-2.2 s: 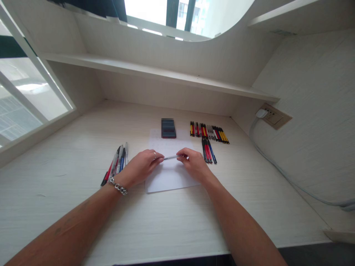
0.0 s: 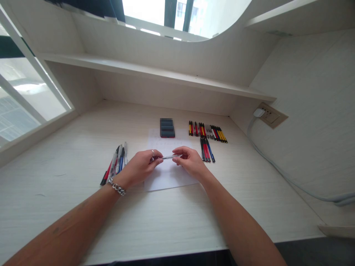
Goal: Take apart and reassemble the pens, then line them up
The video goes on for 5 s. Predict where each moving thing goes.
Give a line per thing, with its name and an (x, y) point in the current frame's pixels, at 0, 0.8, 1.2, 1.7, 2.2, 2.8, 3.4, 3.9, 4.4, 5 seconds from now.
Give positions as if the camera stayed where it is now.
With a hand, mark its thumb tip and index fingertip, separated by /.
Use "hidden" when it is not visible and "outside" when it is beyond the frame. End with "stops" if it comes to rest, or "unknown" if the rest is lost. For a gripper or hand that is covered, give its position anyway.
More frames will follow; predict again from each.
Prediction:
clear pen barrel: (164, 157) (163, 158) (163, 158) (161, 158) (157, 158) (153, 156) (153, 156) (154, 157) (152, 156) (155, 158)
translucent pen grip section: (172, 156) (171, 157) (171, 157) (173, 156) (180, 153) (186, 150) (168, 149) stops
black ink refill: (168, 157) (168, 158) (168, 157) (167, 157) (165, 156) (161, 153) (160, 154) (162, 155) (160, 154) (162, 157)
left hand: (163, 159)/(164, 159) (162, 160)/(163, 160) (162, 161)/(163, 160) (158, 161)/(168, 157) (157, 159)/(161, 158) (153, 157)/(157, 157) (153, 158)/(157, 157) (153, 159)/(157, 158) (152, 158)/(156, 157) (155, 160)/(160, 158)
right hand: (172, 158)/(172, 153) (174, 153)/(174, 160) (173, 156)/(172, 157) (175, 156)/(174, 155) (180, 155)/(179, 153) (187, 152)/(185, 148) (175, 149)/(171, 147) (173, 154)/(170, 153) (174, 154)/(171, 154) (169, 156)/(165, 156)

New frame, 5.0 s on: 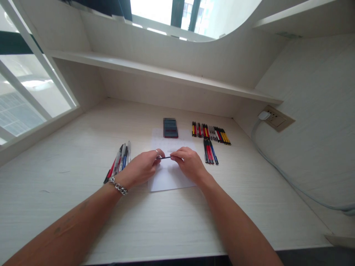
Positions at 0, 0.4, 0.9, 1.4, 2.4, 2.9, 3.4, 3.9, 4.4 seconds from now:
clear pen barrel: (159, 158) (153, 154) (155, 156) (159, 161) (159, 159) (159, 159) (159, 162) (157, 157) (158, 156)
black ink refill: (167, 157) (178, 156) (176, 158) stops
left hand: (159, 160)/(164, 159) (158, 154)/(159, 151) (160, 156)/(165, 154) (164, 163)/(168, 163) (160, 160)/(166, 159) (162, 161)/(166, 160) (165, 163)/(167, 162) (161, 157)/(164, 156) (161, 157)/(164, 155)
right hand: (174, 157)/(169, 157) (185, 154)/(182, 156) (179, 151)/(176, 154) (166, 156)/(163, 166) (178, 158)/(172, 159) (174, 155)/(171, 158) (166, 159)/(163, 164) (184, 156)/(179, 155) (177, 164)/(171, 165)

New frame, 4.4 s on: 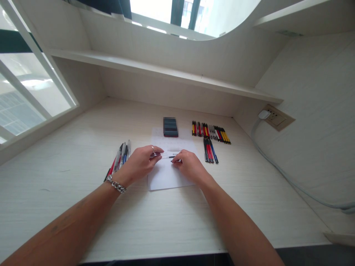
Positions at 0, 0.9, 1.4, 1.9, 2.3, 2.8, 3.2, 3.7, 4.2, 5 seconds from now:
clear pen barrel: (158, 154) (173, 169) (175, 172) (173, 172) (172, 170) (170, 159) (166, 155) (167, 157) (167, 156) (167, 159)
small clear pen push button: hidden (175, 166) (175, 166) (175, 166) (175, 166) (175, 166) (174, 166) (176, 150) (174, 149) (171, 153)
left hand: (161, 155)/(164, 153) (169, 171)/(170, 169) (168, 170)/(169, 169) (161, 160)/(162, 162) (165, 162)/(167, 163) (168, 164)/(169, 163) (167, 161)/(167, 159) (168, 164)/(168, 161) (168, 164)/(169, 162) (168, 166)/(169, 163)
right hand: (177, 163)/(171, 164) (182, 168)/(180, 170) (185, 165)/(184, 168) (186, 169)/(184, 168) (182, 169)/(180, 168) (179, 159)/(175, 156) (176, 166)/(173, 168) (179, 148)/(177, 147) (178, 151)/(174, 148) (173, 153)/(170, 154)

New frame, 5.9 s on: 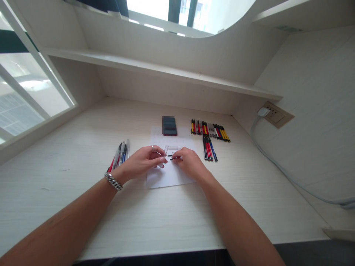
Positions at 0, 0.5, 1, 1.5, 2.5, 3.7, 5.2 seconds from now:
black ink refill: (171, 155) (171, 155) (171, 155) (171, 155) (171, 155) (171, 155) (183, 145)
small black pen plunger: (172, 159) (173, 159) (174, 153) (178, 149) (173, 153) hidden hidden
right hand: (176, 159)/(172, 159) (176, 159)/(173, 159) (174, 152)/(172, 153) (177, 147)/(174, 148) (175, 148)/(175, 155) (179, 151)/(176, 152) (186, 145)/(180, 145)

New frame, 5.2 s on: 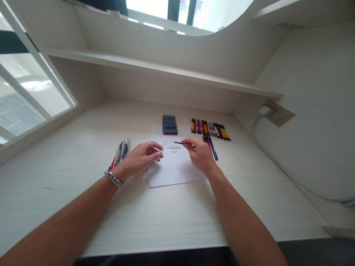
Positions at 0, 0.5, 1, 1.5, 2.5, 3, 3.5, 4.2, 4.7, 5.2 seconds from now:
clear pen barrel: (163, 148) (165, 154) (165, 162) (165, 161) (163, 156) stops
black ink refill: (183, 143) (183, 145) (175, 150) (174, 146) (167, 140) (175, 146) stops
small metal spring: (175, 151) (175, 151) hidden hidden (180, 145) (185, 137) (187, 138) (185, 140) (185, 142) (183, 144)
left hand: (163, 153)/(163, 151) (164, 158)/(165, 156) (168, 162)/(171, 161) (167, 161)/(169, 160) (164, 154)/(164, 154) (166, 159)/(167, 157) stops
right hand: (186, 144)/(180, 143) (185, 145)/(181, 143) (177, 146)/(178, 142) (181, 140)/(176, 145) (183, 144)/(180, 143) (187, 138)/(184, 136) (190, 137)/(187, 136) (190, 138)/(185, 138) (189, 140)/(186, 140) (184, 145)/(182, 140)

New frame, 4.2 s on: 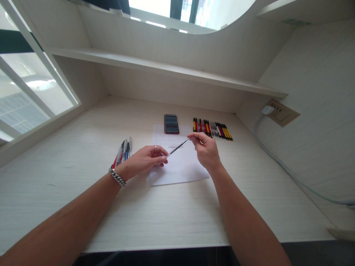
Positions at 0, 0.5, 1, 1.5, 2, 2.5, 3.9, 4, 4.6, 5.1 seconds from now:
translucent pen grip section: (176, 147) (176, 147) (176, 147) (176, 147) (179, 146) (194, 135) (195, 138) (192, 140) (181, 146) (180, 147)
right hand: (192, 137)/(187, 138) (192, 139)/(189, 139) (187, 144)/(184, 139) (181, 148)/(179, 145) (182, 149)/(179, 148) (195, 138)/(194, 134) (199, 135)/(197, 135) (197, 136)/(195, 136) (186, 142)/(184, 142) (185, 146)/(183, 141)

